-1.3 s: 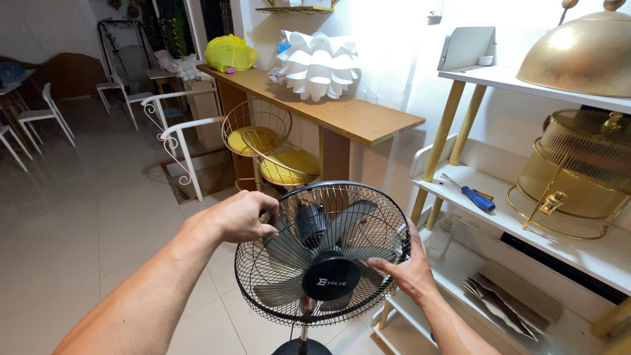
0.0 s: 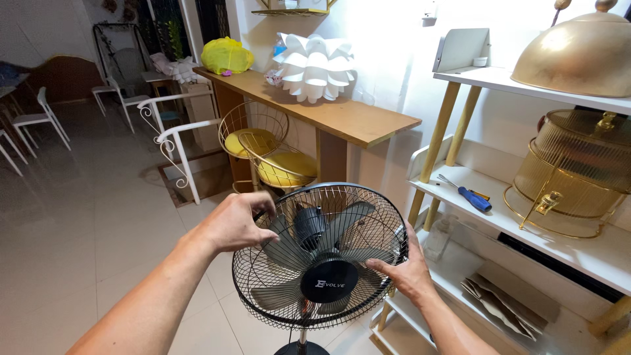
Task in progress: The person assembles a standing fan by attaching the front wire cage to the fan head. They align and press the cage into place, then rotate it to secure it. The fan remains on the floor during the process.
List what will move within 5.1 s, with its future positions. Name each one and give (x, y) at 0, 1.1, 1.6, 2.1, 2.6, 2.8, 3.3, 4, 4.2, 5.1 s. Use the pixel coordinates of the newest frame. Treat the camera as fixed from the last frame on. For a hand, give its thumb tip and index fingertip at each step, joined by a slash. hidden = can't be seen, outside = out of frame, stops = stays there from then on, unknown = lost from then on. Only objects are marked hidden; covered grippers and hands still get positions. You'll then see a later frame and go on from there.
left hand: (281, 239)/(273, 212) (330, 183)/(326, 178) (340, 194)/(326, 189) (340, 196)/(332, 188) (336, 200)/(329, 199) (328, 202)/(324, 200) (332, 212)/(323, 201) (340, 201)/(335, 201) (335, 222)/(328, 199) (284, 242)/(266, 199)
right hand: (367, 265)/(407, 220) (361, 267)/(405, 220) (363, 269)/(405, 221) (364, 270)/(405, 220) (368, 273)/(405, 221) (368, 274)/(405, 221) (368, 278)/(406, 225) (368, 275)/(408, 226) (367, 273)/(407, 226) (384, 267)/(407, 238)

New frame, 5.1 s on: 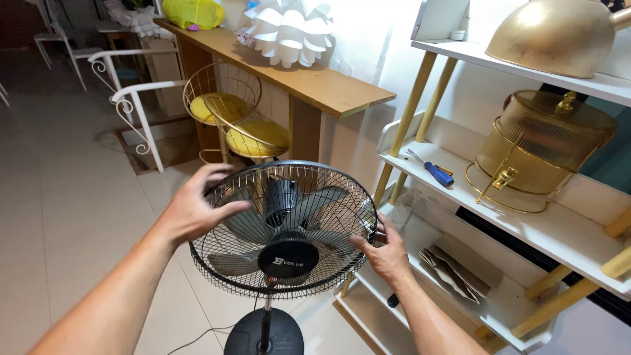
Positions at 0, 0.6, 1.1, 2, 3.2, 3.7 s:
black wire fan cage: (285, 231) (284, 229) (281, 232) (283, 229) (271, 211) (245, 177)
left hand: (248, 213)/(230, 168) (223, 227)/(204, 214) (216, 224)/(199, 217) (218, 226)/(197, 219) (205, 216)/(203, 206) (188, 184)/(179, 180)
right hand: (351, 240)/(375, 212) (355, 233)/(368, 225) (372, 243)/(370, 235) (351, 256)/(358, 248) (352, 215)/(332, 216) (317, 186)/(309, 193)

